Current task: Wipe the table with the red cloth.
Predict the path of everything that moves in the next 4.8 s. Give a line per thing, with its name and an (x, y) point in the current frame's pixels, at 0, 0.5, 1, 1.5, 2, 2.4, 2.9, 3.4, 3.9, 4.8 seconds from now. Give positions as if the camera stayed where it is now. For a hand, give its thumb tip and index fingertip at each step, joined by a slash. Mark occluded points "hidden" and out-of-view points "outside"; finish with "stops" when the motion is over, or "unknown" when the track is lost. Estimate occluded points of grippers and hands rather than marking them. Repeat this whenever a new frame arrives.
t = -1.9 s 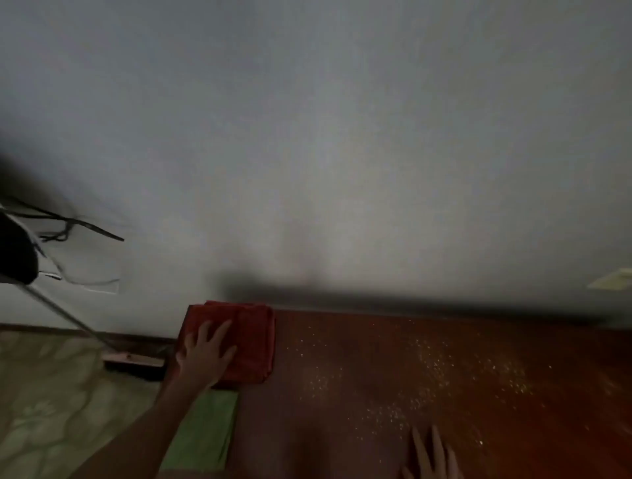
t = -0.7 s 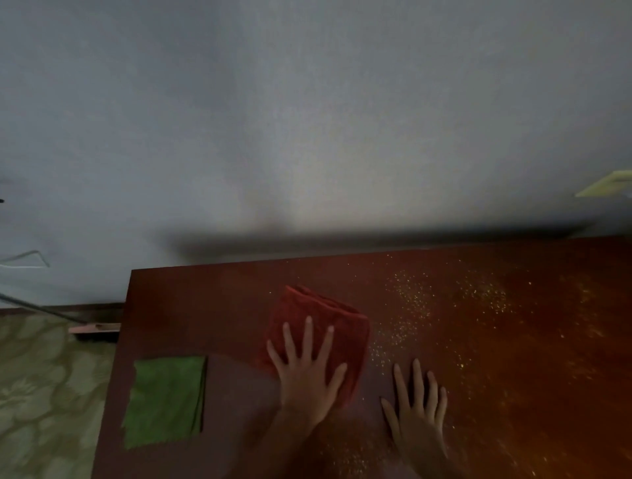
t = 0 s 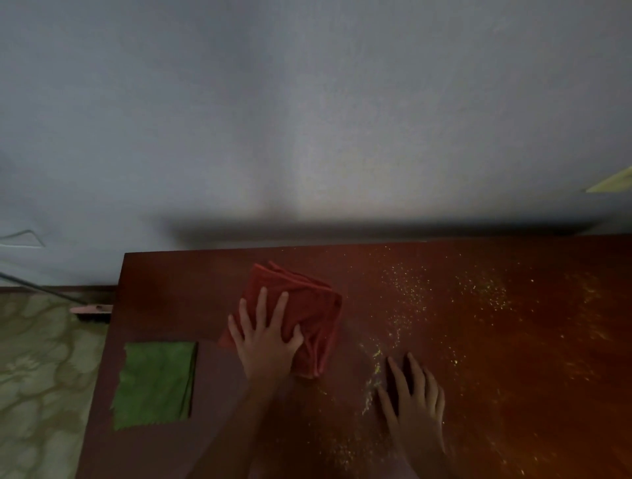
red cloth: (286, 318) (244, 290) (286, 290) (359, 297) (269, 310) (261, 380) (253, 367) (332, 376) (433, 336) (237, 339)
left hand: (298, 330)/(285, 300) (251, 286)/(234, 262) (310, 282)/(288, 261) (378, 303)/(367, 277) (275, 318)/(253, 301) (270, 391)/(235, 390) (284, 346)/(252, 323) (358, 347)/(329, 334) (476, 321)/(442, 299) (265, 313)/(225, 304)
right hand: (381, 383)/(391, 360) (449, 334)/(458, 314) (451, 336)/(460, 316) (456, 336)/(462, 315) (457, 336)/(464, 315) (457, 337)/(462, 315) (457, 337)/(463, 315) (494, 312)/(496, 287) (493, 314)/(490, 291) (499, 312)/(494, 291)

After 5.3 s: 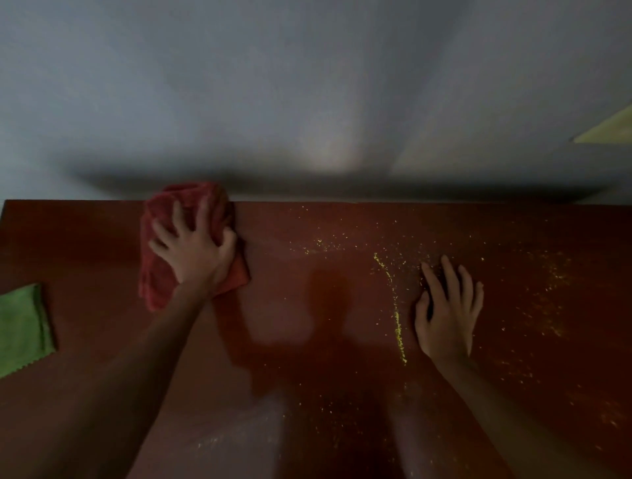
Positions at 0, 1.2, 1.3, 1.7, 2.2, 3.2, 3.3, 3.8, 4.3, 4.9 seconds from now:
red cloth: (190, 245) (263, 335) (281, 337) (401, 316) (468, 319) (484, 282) (503, 294) (368, 325) (460, 373) (590, 345)
left hand: (231, 232)/(208, 203) (296, 319)/(267, 293) (312, 316)/(280, 294) (439, 302)/(409, 276) (511, 336)/(497, 294) (533, 296)/(512, 255) (555, 312)/(535, 272) (400, 327)/(373, 288) (491, 356)/(457, 330) (631, 359)/(618, 316)
right hand: (428, 293)/(429, 266) (590, 310)/(594, 285) (593, 314)/(597, 288) (589, 315)/(595, 289) (591, 315)/(596, 289) (592, 315)/(590, 288) (596, 319)/(590, 289) outside outside outside

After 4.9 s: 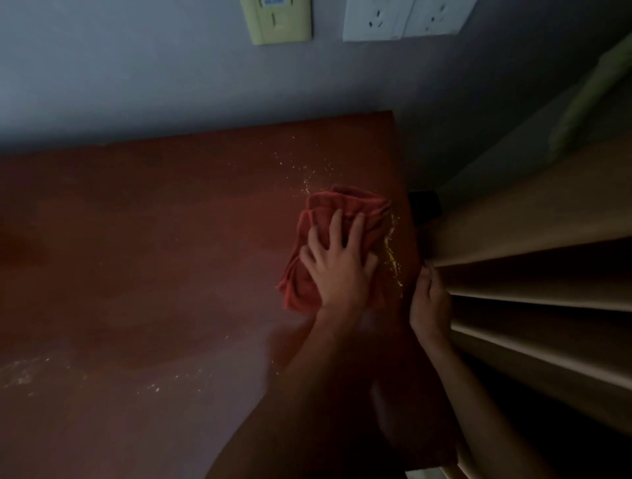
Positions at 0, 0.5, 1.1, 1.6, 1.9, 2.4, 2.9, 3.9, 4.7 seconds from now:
red cloth: (336, 250) (182, 199) (363, 205) (265, 217) (398, 254) (290, 222) (250, 292) (317, 271) (364, 452)
left hand: (370, 257)/(356, 219) (214, 182)/(180, 161) (403, 224)/(396, 189) (304, 217)/(283, 189) (437, 281)/(426, 241) (321, 227)/(308, 185) (288, 294)/(268, 263) (347, 304)/(336, 255) outside/(392, 460)
right hand: (426, 269)/(421, 260) (427, 273)/(413, 291) (423, 276)/(411, 291) (444, 280)/(425, 275) (464, 308)/(452, 303) (444, 303)/(449, 292) (427, 287)/(412, 285) (447, 304)/(436, 290) (413, 332)/(417, 304)

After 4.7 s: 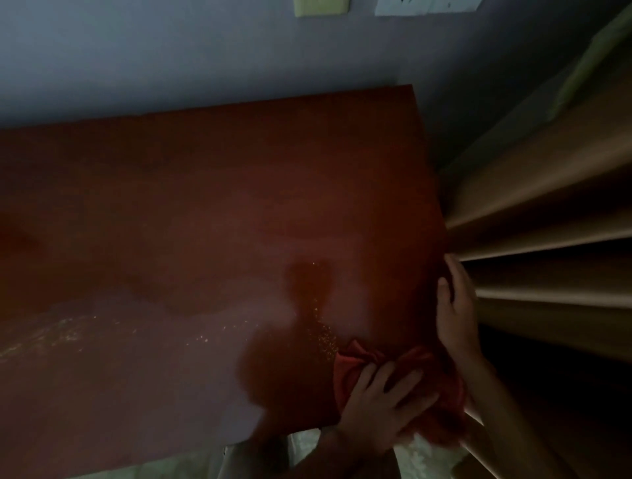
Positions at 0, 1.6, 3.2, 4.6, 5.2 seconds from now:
red cloth: (400, 392) (369, 336) (394, 392) (5, 414) (210, 353)
left hand: (407, 442)/(427, 395) (403, 357)/(386, 318) (416, 417)/(405, 391) (35, 404)/(13, 382) (245, 361)/(231, 331)
right hand: (444, 277)/(443, 255) (423, 304)/(423, 279) (454, 289)/(466, 256) (248, 349)/(247, 317) (258, 346)/(266, 314)

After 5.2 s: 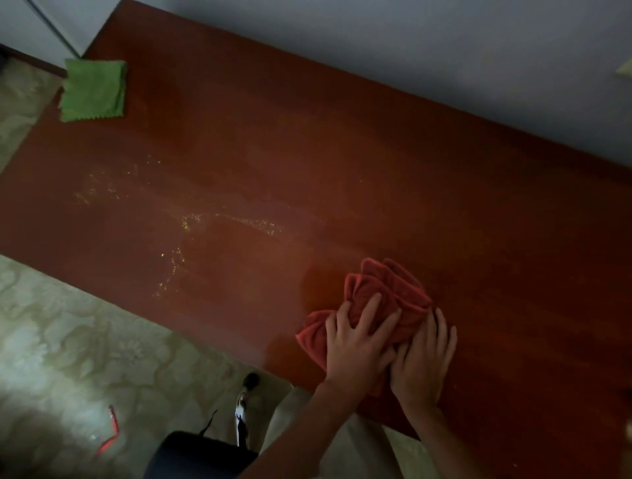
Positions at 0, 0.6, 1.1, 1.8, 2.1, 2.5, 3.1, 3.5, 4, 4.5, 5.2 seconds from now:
red cloth: (365, 318) (198, 229) (170, 214) (260, 184) (159, 176) (193, 187) (198, 262) (62, 224) (227, 254) (78, 215) (143, 219)
left hand: (397, 344)/(395, 310) (220, 237)/(209, 208) (195, 221)/(185, 196) (277, 204)/(282, 171) (180, 185)/(170, 157) (221, 197)/(212, 172) (221, 288)/(218, 248) (88, 230)/(71, 205) (257, 281)/(254, 246) (111, 220)/(95, 190) (169, 243)/(166, 204)
right hand: (408, 337)/(421, 313) (406, 333)/(419, 309) (326, 218)/(330, 194) (322, 211)/(334, 185) (323, 207)/(335, 184) (321, 209)/(333, 184) (321, 209)/(331, 185) (323, 208)/(332, 184) (324, 206)/(331, 185) (312, 204)/(330, 186) (302, 202)/(325, 187)

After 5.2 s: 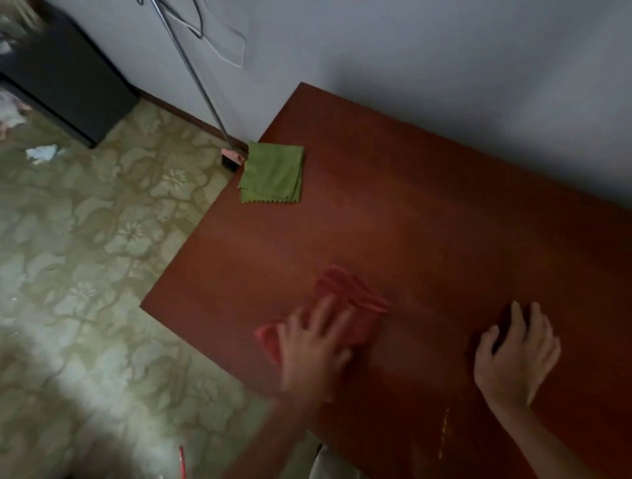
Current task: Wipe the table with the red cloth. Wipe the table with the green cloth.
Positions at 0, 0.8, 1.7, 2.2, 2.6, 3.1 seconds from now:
red cloth: (324, 324) (190, 261) (204, 246) (406, 261) (238, 185) (404, 273)
green cloth: (273, 173) (273, 173) (382, 237) (513, 269) (462, 232) (497, 252)
left hand: (349, 355)/(350, 311) (216, 263)/(196, 237) (233, 257)/(225, 234) (412, 309)/(438, 268) (265, 183)/(247, 165) (424, 329)/(448, 284)
right hand: (499, 328)/(520, 309) (464, 285)/(492, 273) (379, 235)/(400, 235) (516, 271)/(520, 266) (467, 232)/(473, 227) (503, 251)/(507, 248)

